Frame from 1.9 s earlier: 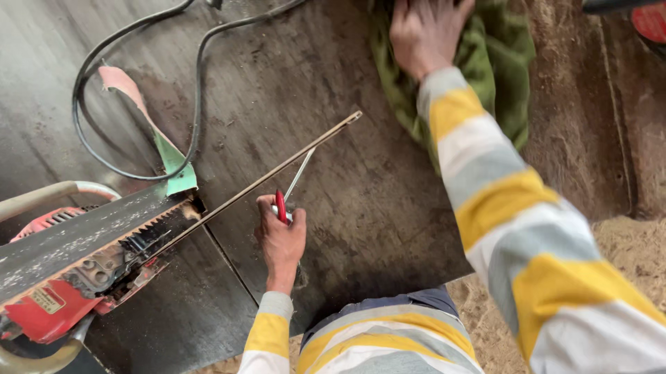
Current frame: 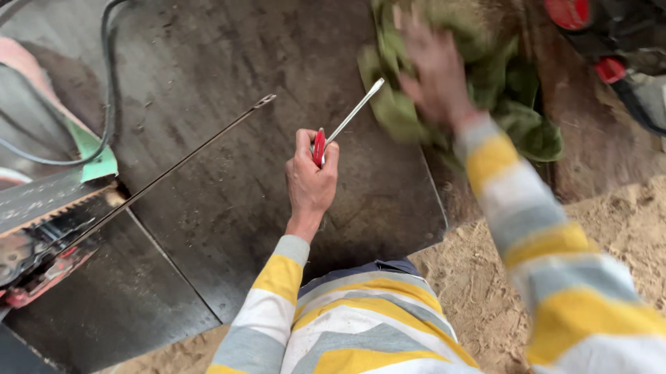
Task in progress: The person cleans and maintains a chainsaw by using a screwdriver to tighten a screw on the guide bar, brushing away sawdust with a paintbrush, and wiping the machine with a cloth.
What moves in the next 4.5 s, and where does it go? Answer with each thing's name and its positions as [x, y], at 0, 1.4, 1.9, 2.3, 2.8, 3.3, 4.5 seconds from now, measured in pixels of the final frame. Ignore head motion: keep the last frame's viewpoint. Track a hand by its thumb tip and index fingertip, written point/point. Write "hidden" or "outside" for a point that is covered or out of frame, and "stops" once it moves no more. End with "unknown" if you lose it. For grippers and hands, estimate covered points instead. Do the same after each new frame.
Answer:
green cloth: [463, 88] [546, 242] [511, 156] [500, 276] [489, 233] [557, 223] [599, 263]
red-handled paintbrush: [317, 158] [327, 141] [343, 141] [342, 140] [348, 143] [420, 206] [448, 202]
metal T-shaped screwdriver wrench: [347, 121] [421, 131] [448, 146] [446, 156] [466, 175] [524, 274] [524, 274]
left hand: [331, 139]/[320, 142] [340, 125]/[331, 128] [354, 128]/[342, 128] [354, 134]/[342, 131] [364, 133]/[344, 117] [443, 203]/[442, 169] [487, 194]/[470, 207]
right hand: [401, 81]/[396, 46] [554, 228]/[563, 222] [446, 137]/[441, 117] [521, 239]/[526, 235] [527, 215]/[537, 203] [522, 320]/[529, 309] [573, 300]/[589, 295]

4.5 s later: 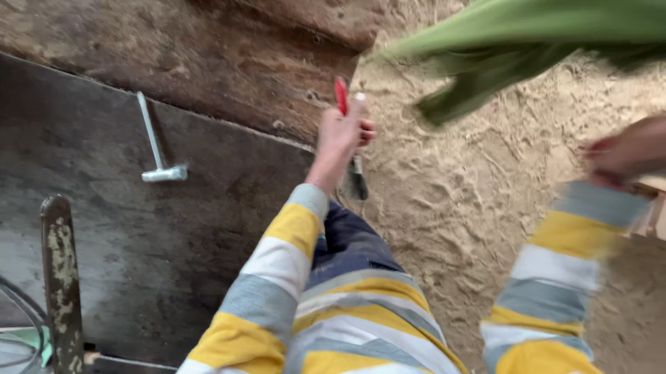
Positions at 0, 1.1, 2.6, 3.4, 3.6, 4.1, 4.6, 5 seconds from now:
green cloth: [515, 47] [423, 99] [151, 223] [226, 372] outside [239, 372] outside [259, 344]
red-handled paintbrush: [349, 135] [369, 125] outside outside outside outside outside outside
left hand: [364, 99]/[371, 120] [378, 98]/[398, 109] outside/[231, 360] outside outside outside outside outside
right hand: [535, 96]/[543, 77] [436, 81]/[422, 66] [144, 258]/[108, 260] outside outside outside outside [261, 369]/outside

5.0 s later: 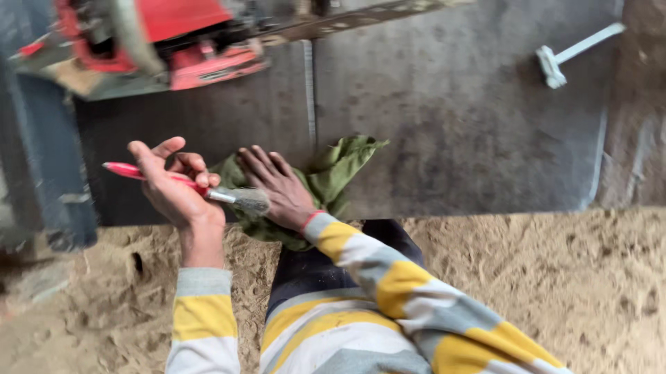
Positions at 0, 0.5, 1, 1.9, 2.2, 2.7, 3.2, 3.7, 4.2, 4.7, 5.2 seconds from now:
green cloth: [302, 187] [518, 177] [625, 152] [606, 141] stops
red-handled paintbrush: [189, 185] [366, 147] [446, 123] outside [575, 147] [653, 173] [542, 150] [526, 141] [566, 166] [554, 139] [482, 94]
metal T-shaped screwdriver wrench: [574, 51] [574, 51] [574, 51] [574, 51] [574, 51] [574, 51] [574, 51] [574, 51] [574, 51] [574, 51] [618, 63]
left hand: [128, 146]/[178, 142] [344, 97]/[370, 116] [434, 88]/[450, 113] [422, 47]/[463, 78] [450, 64]/[481, 88] [432, 58]/[464, 82] [462, 63]/[477, 81] [480, 115]/[500, 100] [439, 55]/[480, 78] [508, 135]/[513, 90] [475, 119]/[468, 110]
right hand: [255, 196]/[241, 156] [564, 175]/[581, 140] outside [642, 124]/[634, 104] [567, 125]/[570, 116] [616, 155]/[609, 154] [529, 136]/[536, 118] [563, 139]/[536, 128] [550, 149]/[544, 136] [537, 127]/[526, 119] [571, 80]/[594, 56]

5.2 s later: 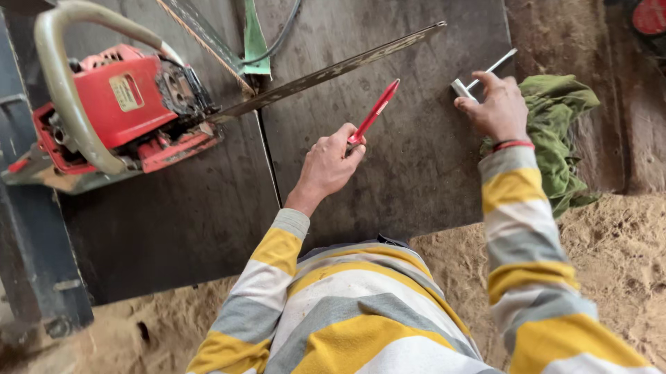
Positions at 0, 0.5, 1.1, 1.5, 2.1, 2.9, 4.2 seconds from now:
green cloth: [548, 135] [548, 135] [568, 171] [573, 287] [323, 289] [428, 131] [492, 201]
red-handled paintbrush: [362, 127] [380, 121] [384, 129] [386, 159] [339, 209] [288, 169] [321, 184]
metal T-shaped screwdriver wrench: [481, 77] [414, 33] stops
left hand: [363, 147]/[358, 141] [384, 142]/[377, 137] [389, 143]/[385, 144] [388, 176]/[383, 176] [333, 225]/[335, 226] [293, 179]/[292, 169] [329, 195]/[329, 198]
right hand: [452, 98]/[465, 76] [463, 45]/[467, 34] [600, 165]/[598, 148] [598, 345]/[587, 333] [328, 268]/[318, 259] [395, 127]/[408, 113] [500, 178]/[501, 167]

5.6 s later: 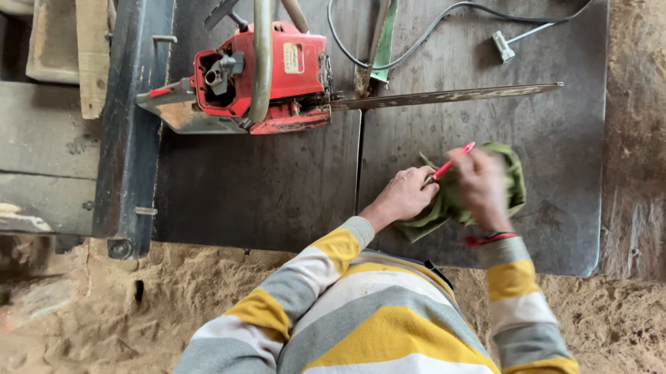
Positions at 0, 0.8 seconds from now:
green cloth: [463, 192] [469, 165]
red-handled paintbrush: [439, 173] [423, 154]
metal T-shaped screwdriver wrench: [518, 38] [506, 25]
left hand: [437, 183]/[431, 179] [273, 81]/[255, 89]
right hand: [453, 156]/[454, 159] [486, 41]/[499, 23]

